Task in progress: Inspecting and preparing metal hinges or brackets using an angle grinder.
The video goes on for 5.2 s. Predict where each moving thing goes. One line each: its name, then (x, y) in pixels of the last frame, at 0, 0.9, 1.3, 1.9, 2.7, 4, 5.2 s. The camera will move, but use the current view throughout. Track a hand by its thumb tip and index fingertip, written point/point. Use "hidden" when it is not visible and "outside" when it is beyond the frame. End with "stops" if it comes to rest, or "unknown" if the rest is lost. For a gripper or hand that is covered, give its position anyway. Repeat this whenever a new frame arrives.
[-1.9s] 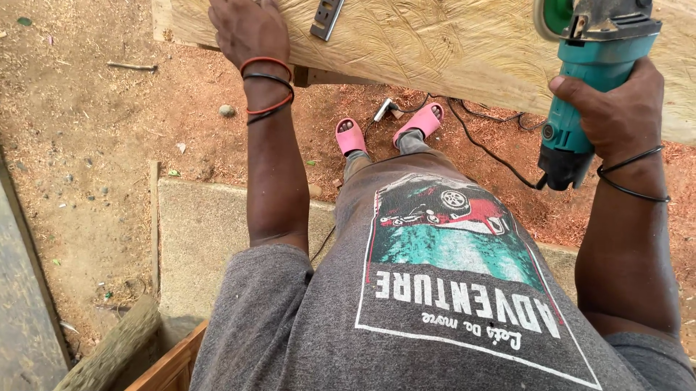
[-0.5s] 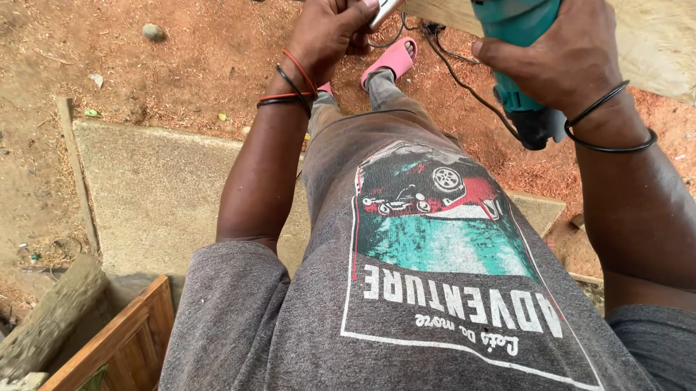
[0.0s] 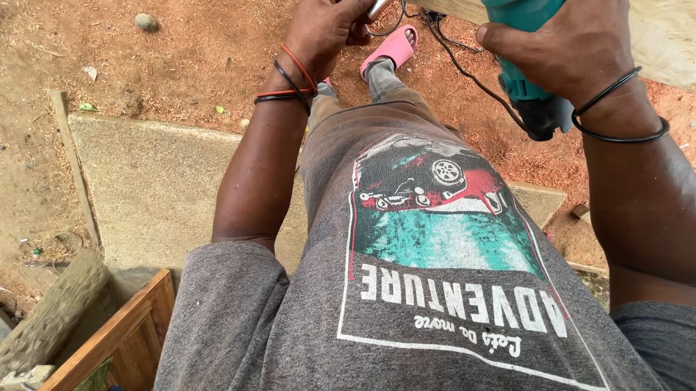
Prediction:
teal angle grinder: (526, 24) (526, 25) (524, 28) (506, 35) (487, 43) (508, 40) (524, 33)
right hand: (499, 45)/(529, 3) (497, 45)/(526, 2) (495, 48)/(525, 6) (478, 58)/(508, 4) (456, 69)/(485, 9) (481, 62)/(513, 5) (496, 53)/(527, 8)

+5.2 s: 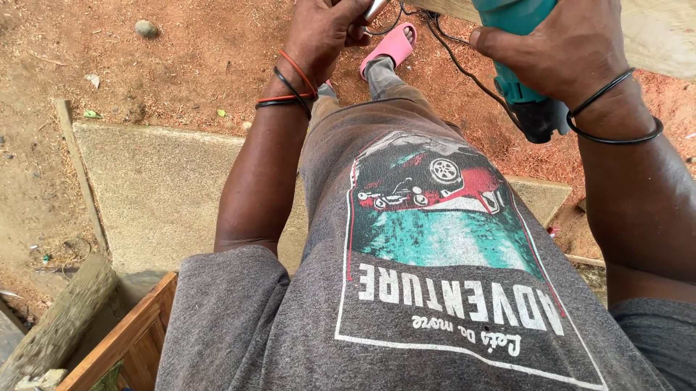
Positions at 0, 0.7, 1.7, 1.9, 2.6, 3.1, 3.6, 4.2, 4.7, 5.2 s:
teal angle grinder: (520, 27) (520, 26) (507, 32) (497, 36) (485, 42) (497, 38) (510, 35) (526, 28) (519, 30) (515, 33)
right hand: (492, 47)/(523, 1) (493, 47)/(523, 3) (479, 55)/(509, 0) (469, 59)/outside (454, 70)/(484, 7) (471, 62)/(505, 2) (484, 57)/(516, 0) (496, 48)/(528, 6) (492, 50)/(522, 5) (489, 53)/(518, 6)

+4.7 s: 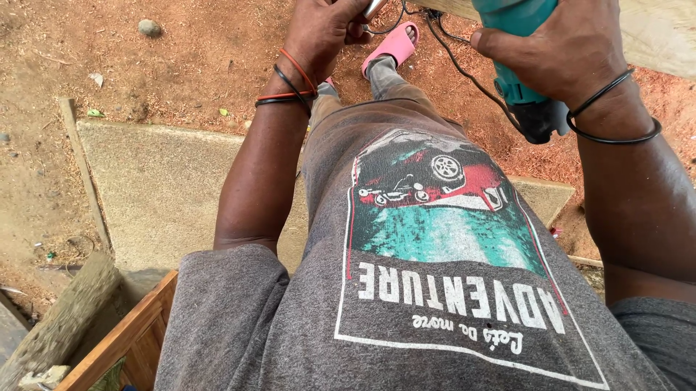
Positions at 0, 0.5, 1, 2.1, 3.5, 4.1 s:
teal angle grinder: (520, 27) (516, 30) (502, 35) (490, 40) (522, 26) (510, 31)
right hand: (493, 47)/(523, 2) (490, 51)/(519, 3) (477, 57)/outside (459, 66)/(491, 3) (493, 46)/(521, 6) (484, 53)/(514, 3)

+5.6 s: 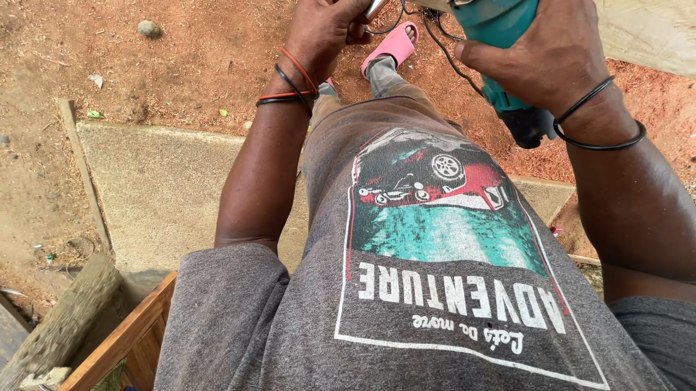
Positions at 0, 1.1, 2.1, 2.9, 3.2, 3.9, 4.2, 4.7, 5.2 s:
teal angle grinder: (500, 34) (596, 16) (599, 12) (589, 12) (575, 14) (543, 9) stops
metal hinge: (376, 5) (407, 16) outside outside outside outside hidden hidden hidden
left hand: outside/(368, 10) (375, 23)/(378, 50) outside outside/(340, 3) (366, 7)/(373, 13) outside outside outside outside/(385, 1)
right hand: (475, 57)/outside (582, 27)/outside (574, 26)/outside (552, 33)/outside (539, 33)/outside (511, 29)/outside stops

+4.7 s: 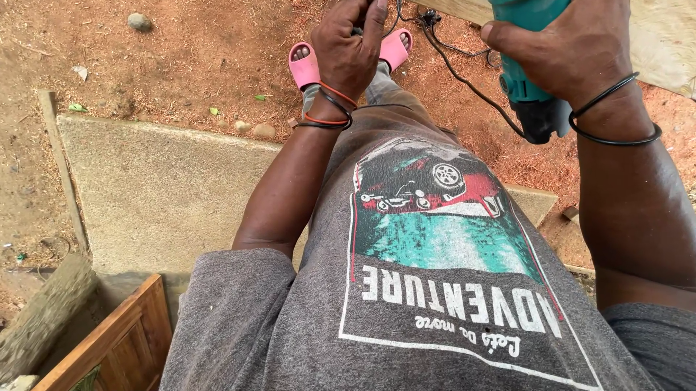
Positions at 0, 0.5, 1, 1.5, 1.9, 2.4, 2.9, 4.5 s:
teal angle grinder: (531, 25) (527, 26) (520, 30) (503, 35) (488, 41) (488, 43) (501, 40) (525, 31)
left hand: (380, 2)/(378, 2) (381, 3)/(377, 7) (382, 6)/(379, 5) (382, 6)/(379, 10) (382, 6)/(377, 13) stops
right hand: (504, 42)/(534, 5) (501, 44)/(531, 8) (493, 51)/(526, 5) (478, 56)/outside (465, 62)/(496, 4) (463, 61)/(493, 6) (478, 62)/(509, 8) (503, 48)/(529, 12)

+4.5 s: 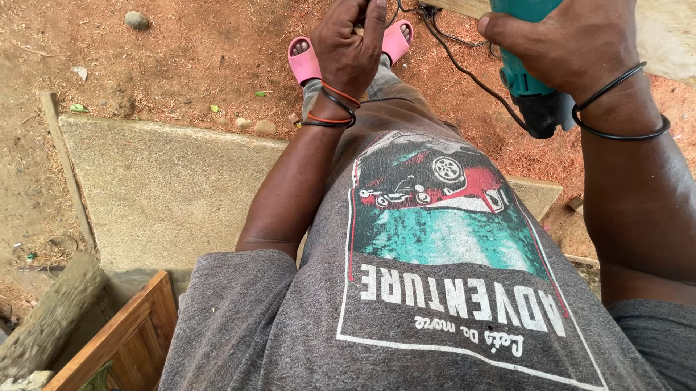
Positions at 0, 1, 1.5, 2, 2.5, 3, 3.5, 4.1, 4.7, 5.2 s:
teal angle grinder: (529, 20) (511, 26) (487, 33) (482, 33) (503, 30) (518, 28) (535, 27) (528, 29) (516, 31) (496, 34)
right hand: (506, 38)/outside (483, 46)/(514, 2) (466, 55)/(492, 6) (459, 60)/(486, 4) (479, 54)/(505, 9) (491, 48)/(517, 8) (506, 46)/(536, 10) (500, 48)/(531, 10) (489, 53)/(517, 11) (470, 58)/(499, 11)

